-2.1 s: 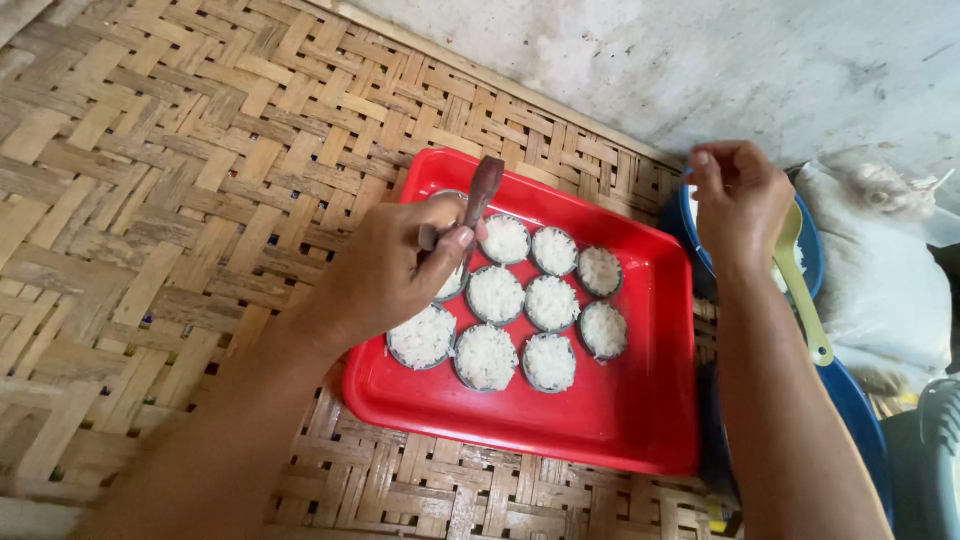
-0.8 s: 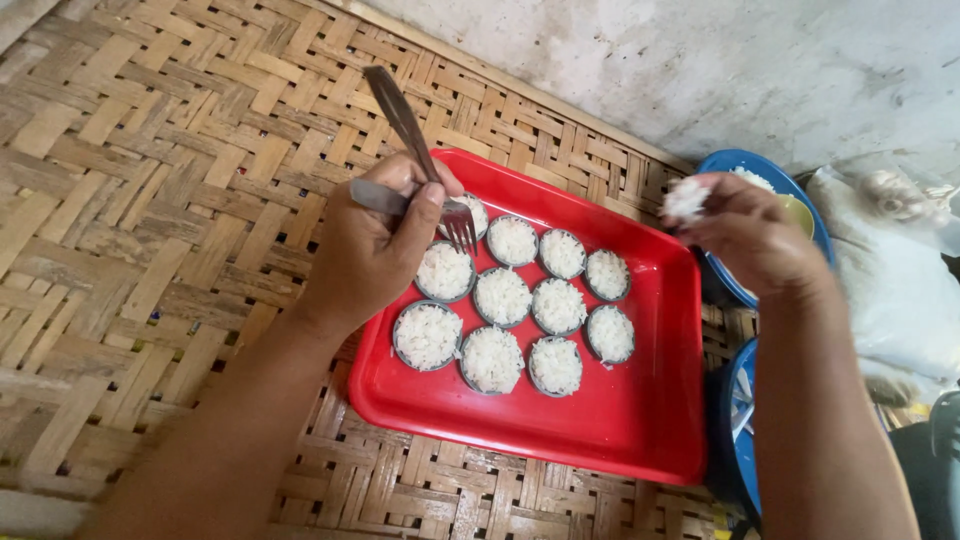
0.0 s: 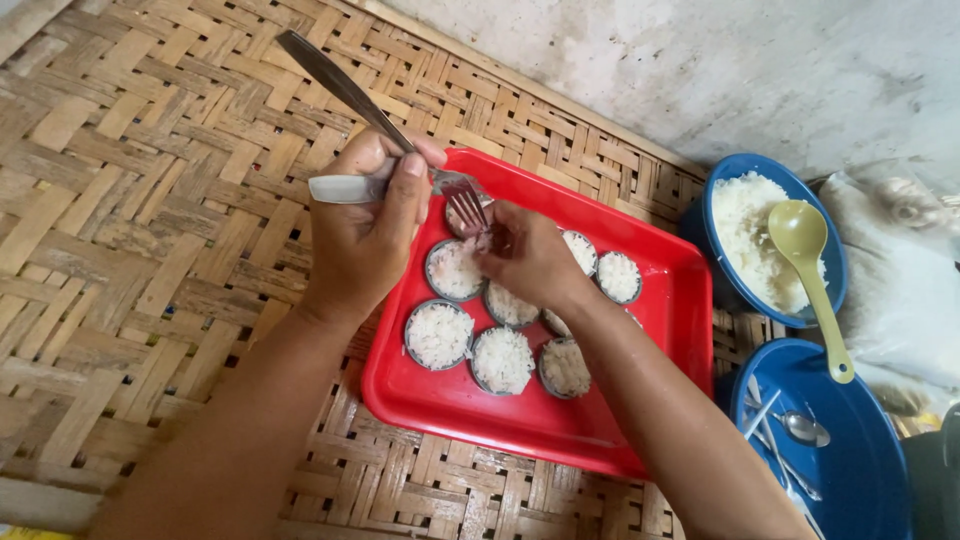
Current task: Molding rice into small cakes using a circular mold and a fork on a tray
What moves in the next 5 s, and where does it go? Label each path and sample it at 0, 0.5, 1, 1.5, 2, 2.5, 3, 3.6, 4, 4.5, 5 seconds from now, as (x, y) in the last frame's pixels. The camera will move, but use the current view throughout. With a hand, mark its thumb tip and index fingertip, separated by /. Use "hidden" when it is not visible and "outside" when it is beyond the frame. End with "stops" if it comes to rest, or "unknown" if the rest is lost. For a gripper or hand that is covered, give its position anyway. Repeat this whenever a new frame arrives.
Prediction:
metal fork: (382, 186) (383, 186) (385, 190) (394, 196) (434, 247) (420, 201) (384, 183) (416, 203) (396, 195) (420, 212) (417, 211)
metal fork: (390, 132) (390, 126) (392, 133) (407, 140) (485, 197) (636, 219) (546, 242) (533, 241) (567, 235) (550, 246) (542, 244)
small clump of rice: (552, 244) (455, 271) (453, 272) (453, 272) hidden hidden hidden hidden hidden hidden hidden
left hand: (416, 156)/(444, 165) (414, 157)/(442, 163) (416, 163)/(444, 169) (420, 173)/(452, 178) (492, 234)/(474, 254) (457, 185)/(463, 154) (409, 190)/(419, 182) (440, 206)/(444, 219) (423, 200)/(431, 210) (443, 208)/(450, 221) (442, 214)/(447, 224)
right hand: (481, 270)/(473, 243) (476, 280)/(461, 273) (484, 265)/(458, 259) (481, 272)/(462, 272) (532, 249)/(554, 194) (713, 197)/(710, 195) (594, 216)/(585, 214) (581, 215)/(570, 214) (620, 208)/(609, 208) (601, 217)/(591, 218) (591, 218)/(583, 218)

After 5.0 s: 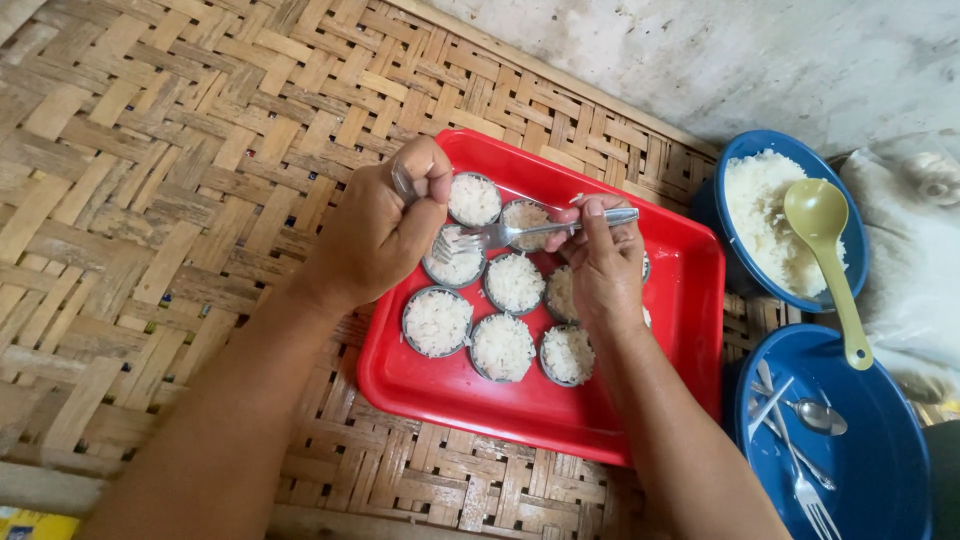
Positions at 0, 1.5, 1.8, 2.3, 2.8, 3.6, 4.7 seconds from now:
metal fork: (411, 197) (402, 192) (403, 193) (359, 170) (391, 188) (404, 198) (416, 201)
metal fork: (546, 229) (538, 241) (532, 235) (533, 229) (529, 225) (554, 211) (540, 217)
left hand: (437, 200)/(442, 210) (424, 193)/(431, 197) (423, 189)/(433, 195) (378, 168)/(387, 164) (416, 188)/(423, 192) (431, 188)/(435, 202) (442, 188)/(448, 206)

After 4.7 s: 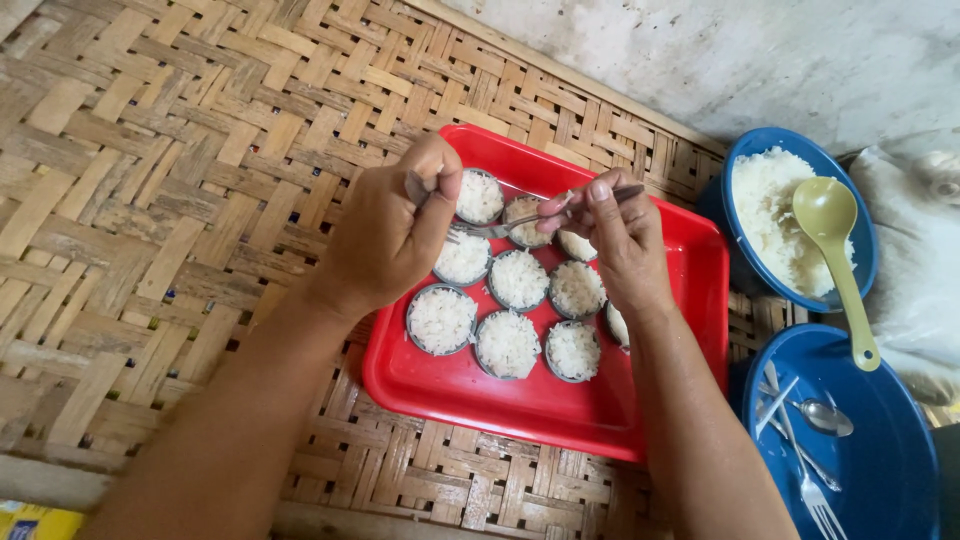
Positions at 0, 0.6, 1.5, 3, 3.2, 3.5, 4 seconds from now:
metal fork: (423, 198) (435, 208) (443, 215) (406, 190) (405, 188) (394, 184) (406, 191)
metal fork: (547, 214) (558, 222) (582, 226) (562, 221) (564, 213) (548, 222) (591, 250)
left hand: (449, 185)/(455, 203) (460, 194)/(461, 215) (465, 204)/(468, 218) (427, 180)/(434, 186) (429, 185)/(436, 191) (422, 181)/(428, 189) (434, 185)/(439, 198)
right hand: (604, 183)/(585, 196) (606, 189)/(585, 202) (630, 192)/(608, 202) (620, 189)/(601, 199) (635, 186)/(614, 195) (606, 191)/(588, 199) (652, 209)/(628, 221)

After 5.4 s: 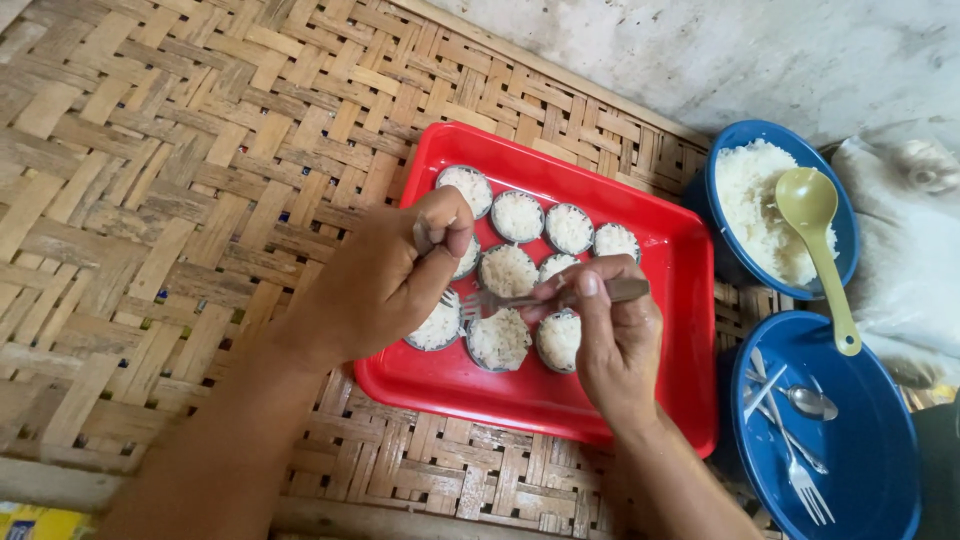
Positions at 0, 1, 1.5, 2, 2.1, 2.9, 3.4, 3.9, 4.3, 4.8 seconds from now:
metal fork: (426, 246) (379, 277) (358, 262) (371, 274) (381, 283) (413, 271) (414, 264) (413, 265) (374, 248) (328, 251)
metal fork: (552, 299) (547, 307) (533, 317) (554, 314) (557, 308) (453, 231) (444, 224) (444, 225) (376, 195) (294, 193)
small clump of rice: hidden hidden hidden hidden hidden hidden hidden hidden (764, 181) (429, 307)
left hand: (457, 252)/(452, 260) (407, 280)/(413, 283) (381, 271)/(395, 268) (398, 282)/(412, 281) (420, 280)/(432, 283) (465, 257)/(442, 278) (460, 250)/(439, 264) (456, 251)/(439, 262) (413, 219)/(429, 214) (347, 207)/(365, 206)
right hand: (588, 279)/(578, 281) (594, 287)/(574, 294) (580, 298)/(563, 303) (610, 293)/(584, 290) (597, 302)/(578, 286) (752, 229)/(734, 190) (754, 233)/(747, 219) (762, 243)/(770, 231) (771, 183)/(763, 181) (448, 318)/(431, 306)

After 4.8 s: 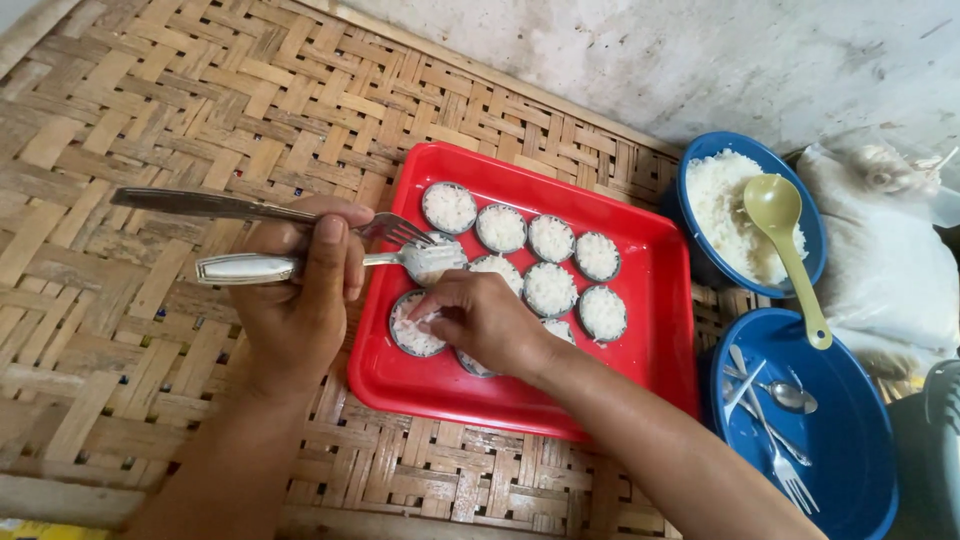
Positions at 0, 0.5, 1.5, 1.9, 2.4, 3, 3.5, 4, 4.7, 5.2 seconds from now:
metal fork: (315, 267) (309, 263) (320, 271) (324, 279) (329, 289) (343, 305) (378, 308) (360, 317) (363, 312) (350, 320)
metal fork: (282, 214) (272, 210) (315, 229) (447, 252) (564, 271) (518, 272) (513, 275) (502, 276) (495, 272) (511, 266)
left hand: (331, 226)/(349, 224) (328, 221)/(348, 221) (358, 239)/(383, 219) (471, 330)/(502, 287) (366, 294)/(382, 235) (367, 296)/(369, 280) (399, 299)/(403, 298) (386, 307)/(385, 302) (386, 308)/(389, 299) (374, 317)/(378, 305)
right hand: (435, 329)/(418, 318) (459, 319)/(428, 304) (448, 345)/(430, 338) (468, 323)/(486, 265) (619, 252)/(594, 249) (563, 251)/(544, 248) (543, 254)/(527, 252) (528, 253)/(512, 251) (513, 254)/(502, 253) (541, 241)/(524, 243)

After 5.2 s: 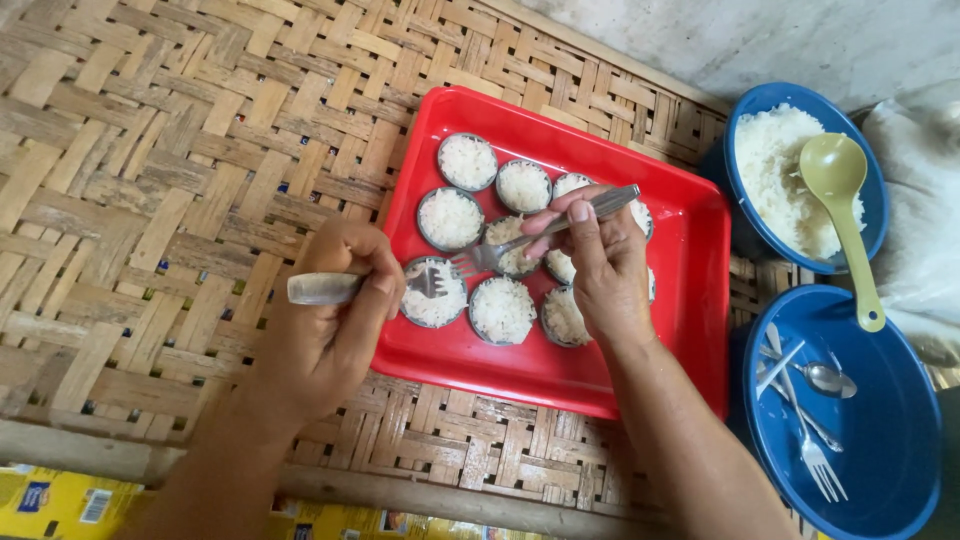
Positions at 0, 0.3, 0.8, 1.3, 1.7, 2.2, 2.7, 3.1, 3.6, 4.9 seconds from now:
metal fork: (363, 287) (351, 294) (341, 286) (340, 301) (327, 298) (331, 305) (381, 308) (386, 310) (377, 309) (342, 289)
metal fork: (543, 231) (555, 234) (545, 242) (520, 260) (517, 264) (504, 269) (549, 280) (537, 308) (539, 309) (539, 258)
left hand: (390, 284)/(394, 271) (375, 291)/(377, 282) (366, 281)/(363, 276) (360, 294)/(357, 290) (345, 293)/(339, 280) (348, 301)/(353, 292) (401, 310)/(412, 301) (407, 309)/(416, 303) (399, 306)/(410, 297) (355, 269)/(362, 277)
right hand: (580, 204)/(559, 205) (601, 207)/(578, 203) (587, 214)/(566, 214) (560, 231)/(540, 233) (560, 234)/(542, 236) (540, 241)/(521, 243) (570, 263)/(555, 262) (527, 304)/(526, 300) (534, 310)/(531, 309) (576, 242)/(553, 241)

